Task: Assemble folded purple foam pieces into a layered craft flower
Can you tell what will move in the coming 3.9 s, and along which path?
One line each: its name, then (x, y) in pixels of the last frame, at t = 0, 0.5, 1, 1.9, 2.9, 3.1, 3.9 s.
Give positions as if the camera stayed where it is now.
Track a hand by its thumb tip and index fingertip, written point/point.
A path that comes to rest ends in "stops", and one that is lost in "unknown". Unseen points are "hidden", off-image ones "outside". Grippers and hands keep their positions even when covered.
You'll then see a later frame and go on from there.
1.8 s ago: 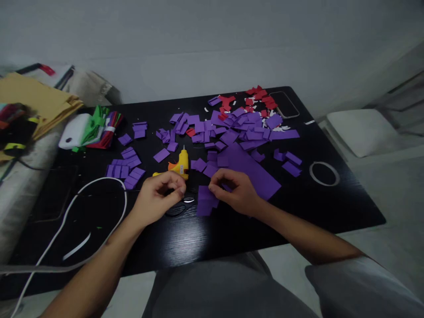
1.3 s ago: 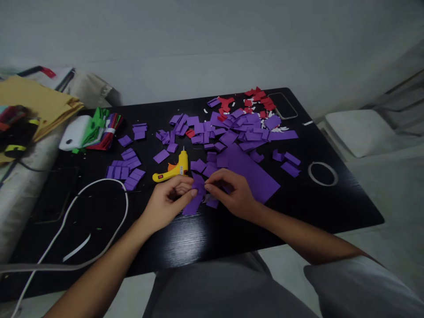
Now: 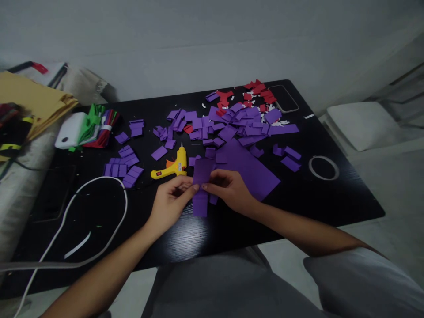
folded purple foam piece: (201, 187) (203, 193) (200, 192) (198, 203) (199, 200) (201, 201) (197, 201)

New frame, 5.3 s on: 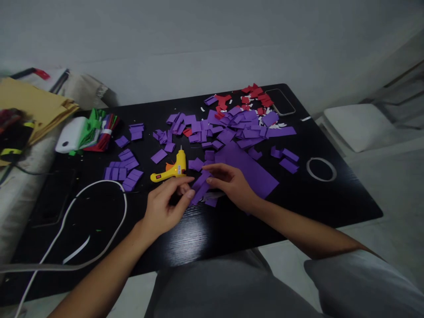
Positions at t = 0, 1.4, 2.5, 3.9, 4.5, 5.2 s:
folded purple foam piece: (199, 188) (205, 202) (202, 216) (199, 208) (201, 211) (201, 214)
left hand: (190, 190)/(193, 180) (185, 216)/(203, 195) (192, 208)/(205, 204) (196, 203)/(196, 198) (192, 200)/(194, 198) (195, 202)/(198, 200)
right hand: (205, 182)/(203, 169) (200, 192)/(197, 187) (197, 202)/(200, 193) (197, 200)/(199, 193) (197, 198)/(198, 195) (202, 201)/(202, 201)

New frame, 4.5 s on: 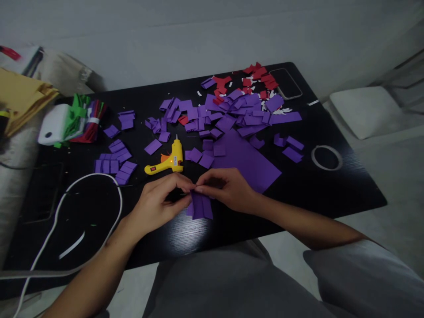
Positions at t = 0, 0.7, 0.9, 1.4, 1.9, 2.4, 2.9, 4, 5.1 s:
folded purple foam piece: (199, 205) (200, 208) (201, 210) (198, 205) (197, 201) (194, 200) (200, 201) (202, 208) (201, 219)
left hand: (190, 193)/(191, 192) (192, 195)/(196, 193) (193, 196)/(198, 194) (193, 196)/(197, 190) (193, 196)/(193, 188) (188, 193)/(189, 188) (183, 188)/(187, 197) (196, 196)/(195, 198) (195, 208)/(197, 210)
right hand: (194, 191)/(195, 188) (200, 194)/(200, 194) (201, 196)/(201, 195) (203, 192)/(199, 193) (210, 189)/(198, 187) (203, 200)/(203, 194) (205, 192)/(204, 192) (203, 197)/(197, 195) (202, 211)/(199, 206)

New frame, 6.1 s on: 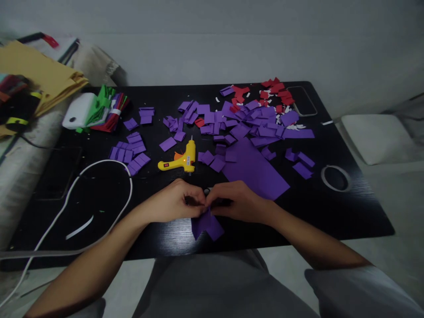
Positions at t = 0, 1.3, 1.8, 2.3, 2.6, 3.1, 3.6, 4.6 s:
folded purple foam piece: (207, 223) (218, 199) (209, 199) (209, 179) (208, 180) (205, 188) (211, 173) (206, 174)
left hand: (202, 210)/(204, 213) (201, 201)/(204, 192) (204, 207)/(198, 200) (209, 188)/(203, 184) (208, 186)/(204, 181) (196, 184)/(203, 188) (201, 176)/(202, 176) (209, 181)/(201, 185)
right hand: (208, 214)/(205, 210) (212, 201)/(212, 194) (212, 205)/(216, 199) (208, 195)/(215, 182) (209, 193)/(216, 175) (220, 174)/(218, 173) (209, 182)/(214, 183) (208, 181)/(209, 182)

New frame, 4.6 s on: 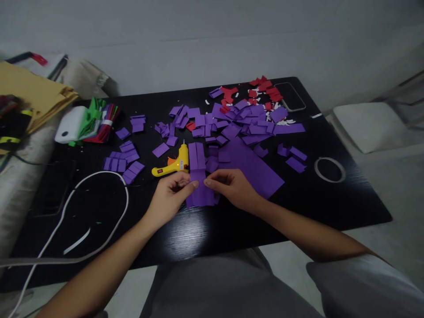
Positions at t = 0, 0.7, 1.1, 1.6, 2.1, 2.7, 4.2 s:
folded purple foam piece: (199, 177) (195, 177) (198, 177) (204, 177) (208, 173) (207, 174) (204, 184)
right hand: (200, 184)/(203, 185) (203, 185)/(207, 186) (201, 188)/(206, 185) (200, 187)/(212, 188) (204, 179)/(210, 182) (202, 182)/(211, 185) (204, 182)/(209, 181)

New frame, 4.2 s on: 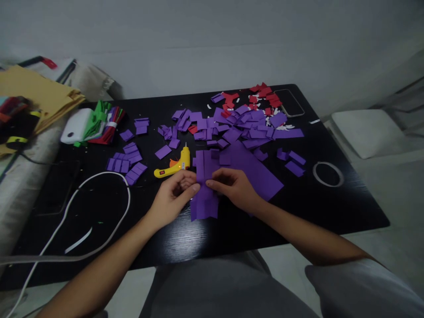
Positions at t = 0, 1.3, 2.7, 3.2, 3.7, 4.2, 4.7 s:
folded purple foam piece: (205, 185) (204, 183) (205, 204) (199, 203) (203, 209) (198, 194) (198, 196)
left hand: (201, 185)/(198, 182) (197, 183)/(196, 180) (201, 190)/(201, 192) (196, 186)/(195, 190) (199, 191)/(199, 195) (192, 188)/(196, 177) (196, 189)/(199, 185)
right hand: (205, 184)/(210, 183) (206, 187)/(213, 183) (205, 190)/(205, 191) (211, 187)/(211, 189) (205, 192)/(205, 194) (207, 179)/(210, 183) (205, 182)/(206, 183)

